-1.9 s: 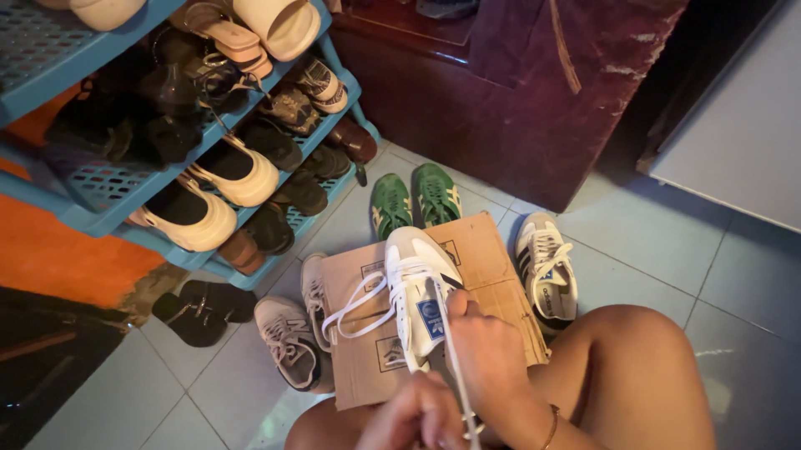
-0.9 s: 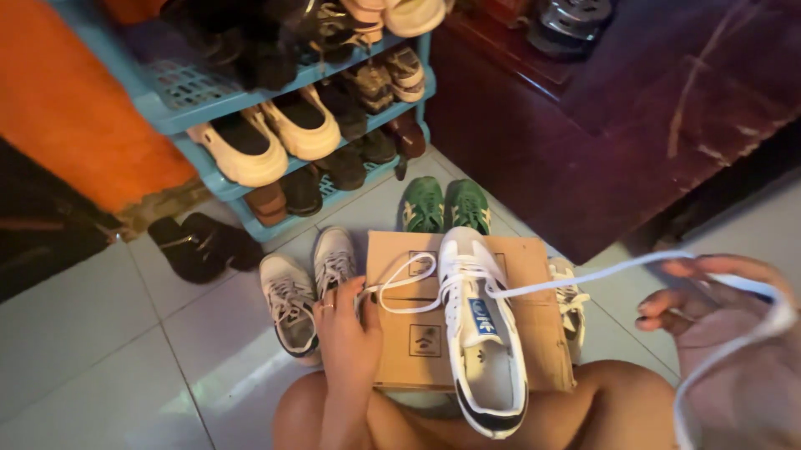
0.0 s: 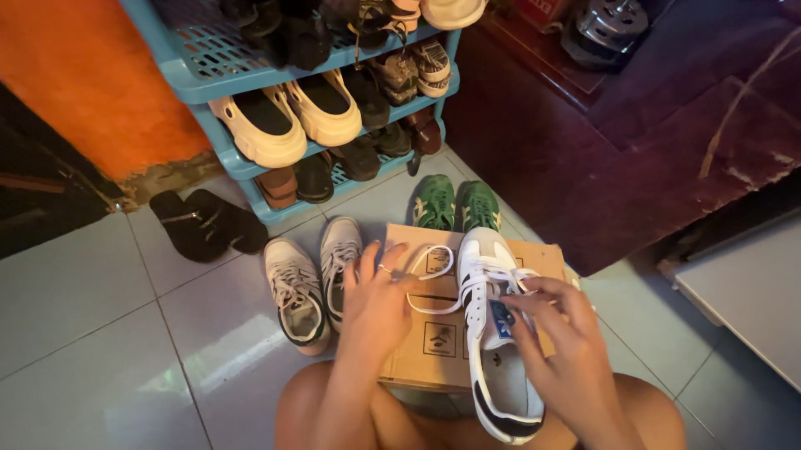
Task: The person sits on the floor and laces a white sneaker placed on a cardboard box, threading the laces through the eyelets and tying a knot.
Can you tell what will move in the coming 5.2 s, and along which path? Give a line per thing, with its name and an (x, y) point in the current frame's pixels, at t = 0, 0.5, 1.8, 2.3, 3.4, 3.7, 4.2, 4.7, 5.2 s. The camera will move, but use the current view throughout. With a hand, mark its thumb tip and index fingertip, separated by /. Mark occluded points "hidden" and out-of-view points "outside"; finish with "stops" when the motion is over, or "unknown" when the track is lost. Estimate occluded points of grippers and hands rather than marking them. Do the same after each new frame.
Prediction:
white shoelace: (473, 281) (446, 265) (448, 254) (461, 255) (469, 253) (470, 253) (474, 259) (493, 280) (500, 288)
left hand: (400, 304)/(417, 281) (422, 267)/(420, 260) (440, 282)/(436, 269) (460, 276)/(459, 270) (465, 274)/(462, 273) (475, 282)/(472, 275) (478, 307)/(453, 269) (474, 307)/(446, 262) (471, 311)/(444, 265)
right hand: (517, 321)/(510, 299) (455, 273)/(451, 255) (474, 203)/(481, 185) (491, 297)/(489, 280) (488, 293)/(486, 276) (494, 293)/(491, 279) (494, 293)/(495, 286) (571, 357)/(572, 353) (695, 354)/(708, 346)

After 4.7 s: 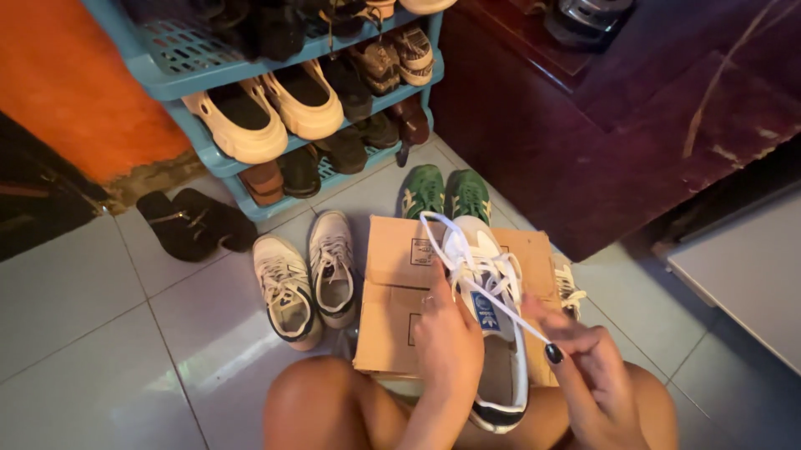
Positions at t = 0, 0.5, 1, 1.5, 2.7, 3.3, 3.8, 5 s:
white shoelace: (476, 275) (483, 283) (465, 259) (490, 284) (514, 277) (528, 273) (511, 268) (507, 266)
left hand: (459, 302)/(430, 259) (457, 307)/(428, 262) (464, 306)/(429, 261) (462, 308)/(428, 260) (456, 297)/(447, 254) (521, 293)/(520, 265) (308, 266)/(293, 246) (496, 292)/(490, 255)
right hand: (555, 350)/(555, 346) (678, 342)/(690, 333) (476, 291)/(478, 285) (524, 353)/(525, 344) (657, 331)/(657, 320) (617, 363)/(610, 349) (655, 286)/(652, 283) (534, 290)/(526, 273)

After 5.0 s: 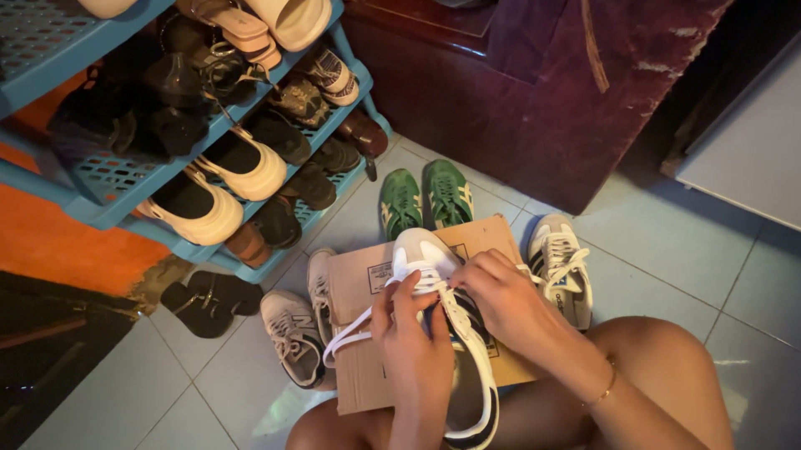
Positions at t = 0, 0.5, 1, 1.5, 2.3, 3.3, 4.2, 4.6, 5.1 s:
white shoelace: (428, 284) (426, 280) (427, 283) (434, 284) (446, 281) (437, 282) (446, 283) (433, 284) (431, 278)
left hand: (438, 306)/(416, 274) (438, 311)/(411, 269) (437, 308)/(413, 273) (438, 310)/(432, 304) (442, 311)/(430, 272) (425, 335)/(409, 309) (441, 312)/(426, 289) (442, 308)/(420, 279) (439, 301)/(416, 276)
right hand: (472, 293)/(455, 282) (452, 290)/(446, 285) (458, 296)/(450, 282) (458, 323)/(471, 322) (455, 325)/(472, 324) (502, 300)/(498, 286) (493, 250)/(485, 241) (458, 288)/(458, 277) (458, 291)/(459, 283)

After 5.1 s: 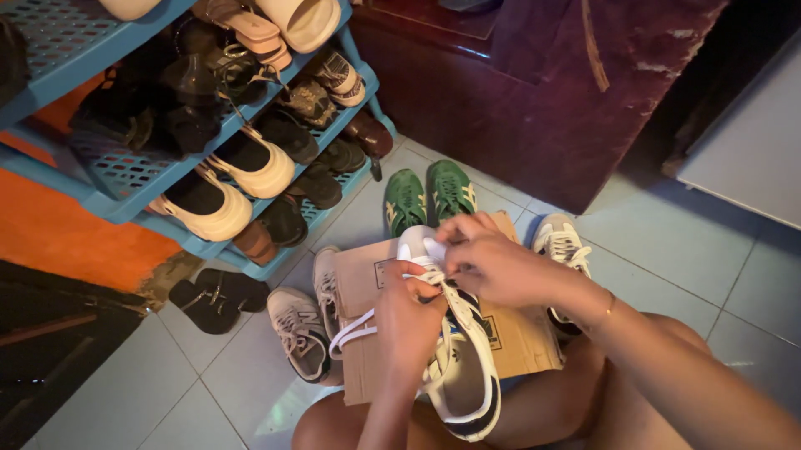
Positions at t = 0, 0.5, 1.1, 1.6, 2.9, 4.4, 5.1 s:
white sneaker with black stripes: (451, 328) (449, 331) (443, 327) (437, 324) (447, 331) (433, 324) (450, 326)
white shoelace: (433, 275) (434, 272) (443, 277) (424, 284) (435, 280) (416, 288) (432, 282)
left hand: (441, 297)/(419, 273) (438, 300)/(419, 262) (439, 308)/(421, 289) (444, 408)/(416, 398) (440, 301)/(418, 276) (440, 335)/(423, 326) (444, 301)/(425, 263)
right hand: (459, 287)/(460, 280) (469, 291)/(448, 281) (465, 330)/(469, 308) (458, 330)/(466, 306) (460, 267)/(454, 266) (455, 323)/(462, 302) (462, 328)/(472, 310)

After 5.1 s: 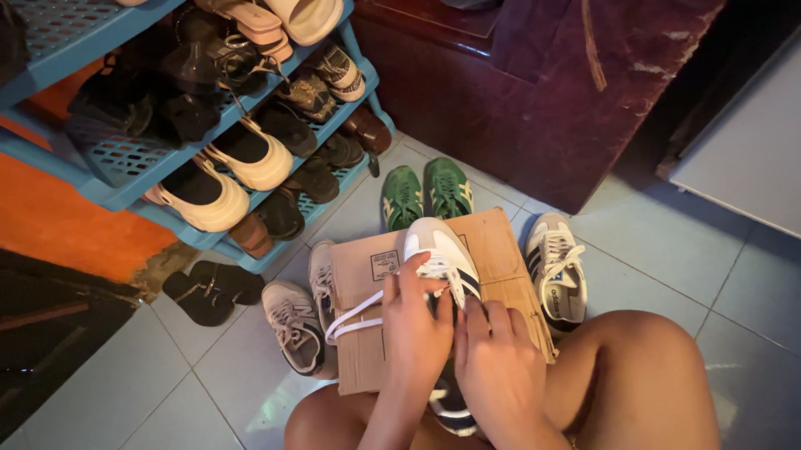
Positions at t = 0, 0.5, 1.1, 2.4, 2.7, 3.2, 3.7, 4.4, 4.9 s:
white shoelace: (433, 274) (425, 278) (427, 275) (389, 275) (378, 281) (358, 279) (375, 256) (377, 275) (395, 259)
left hand: (444, 293)/(426, 255) (442, 312)/(418, 295) (396, 291)/(385, 263) (355, 323)/(356, 314) (367, 325)/(366, 307) (358, 286)/(336, 264) (327, 318)/(340, 299) (381, 296)/(367, 281) (385, 310)/(383, 305)
right hand: (461, 320)/(472, 303) (456, 319)/(468, 301) (496, 284)/(479, 267) (398, 242)/(398, 237) (385, 213)/(376, 215) (348, 237)/(353, 230) (380, 195)/(378, 204) (355, 207)/(358, 210) (363, 162)/(368, 173)

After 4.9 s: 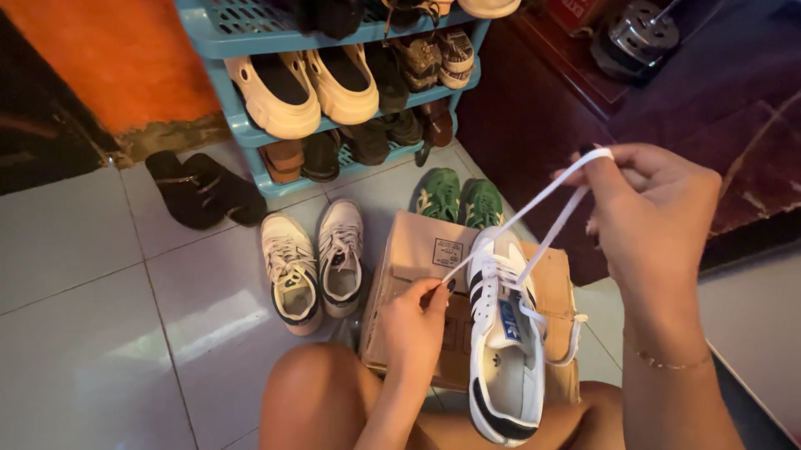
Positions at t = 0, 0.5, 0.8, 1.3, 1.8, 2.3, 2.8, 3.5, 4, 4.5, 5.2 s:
white shoelace: (513, 250) (479, 258) (481, 258) (490, 259) (487, 261) (484, 263) (498, 269) (530, 291) (520, 272) (512, 269) (493, 263)
left hand: (442, 291)/(438, 285) (478, 286)/(474, 280) (484, 282)/(480, 275) (487, 280)/(484, 272) (491, 292)/(490, 293) (494, 325)/(485, 280) (476, 313)/(473, 279) (475, 307)/(476, 271) (473, 314)/(466, 278) (497, 309)/(492, 270) (499, 306)/(490, 276)
right hand: (594, 149)/(581, 161) (521, 294)/(522, 280) (499, 306)/(500, 291) (498, 305)/(499, 289) (500, 303)/(500, 291) (499, 299)/(500, 288) (524, 328)/(526, 320) (721, 358)/(727, 357) (536, 303)/(533, 293) (509, 297)/(508, 292) (502, 288)/(494, 297)

